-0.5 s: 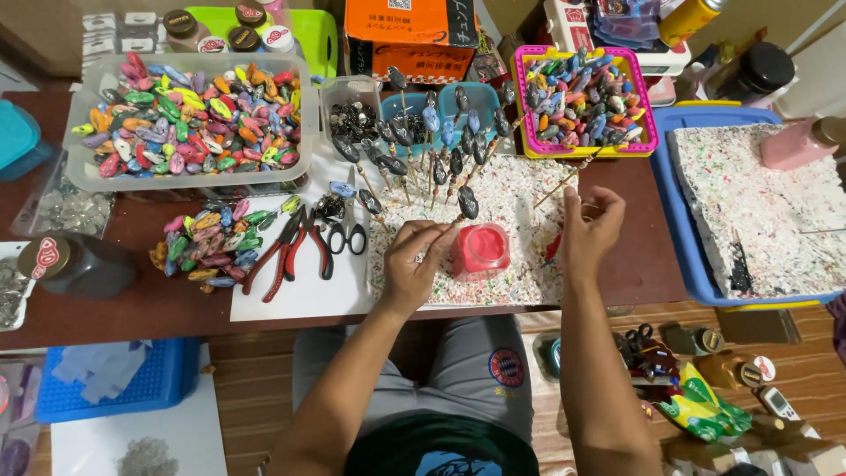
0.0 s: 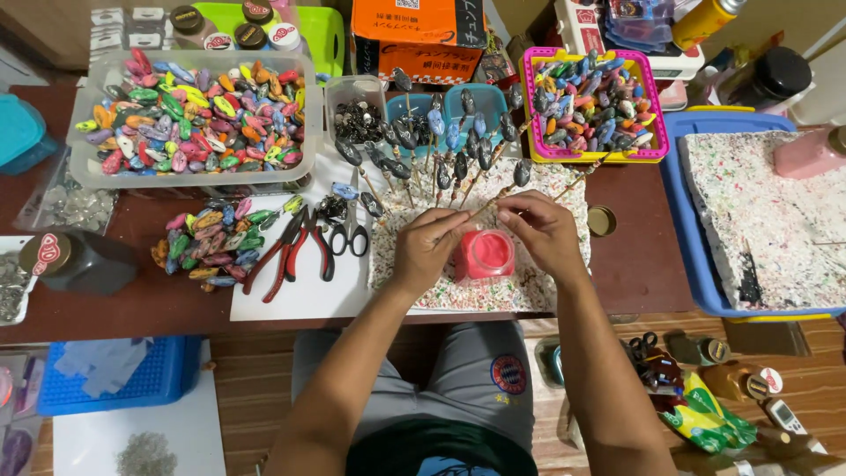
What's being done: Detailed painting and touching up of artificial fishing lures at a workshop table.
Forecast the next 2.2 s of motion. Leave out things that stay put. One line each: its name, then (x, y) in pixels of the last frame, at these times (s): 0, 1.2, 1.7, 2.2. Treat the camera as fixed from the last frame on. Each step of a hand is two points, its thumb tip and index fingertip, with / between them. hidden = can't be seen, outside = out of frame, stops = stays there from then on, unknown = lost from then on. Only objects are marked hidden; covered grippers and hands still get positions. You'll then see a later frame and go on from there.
black fishing lure on a wooden stick: (517, 177) (502, 125) stops
left hand: (470, 224)/(471, 213) (449, 230)/(457, 209) stops
right hand: (497, 216)/(496, 203) (512, 143)/(508, 139) (509, 148)/(505, 145) (505, 149)/(501, 147)

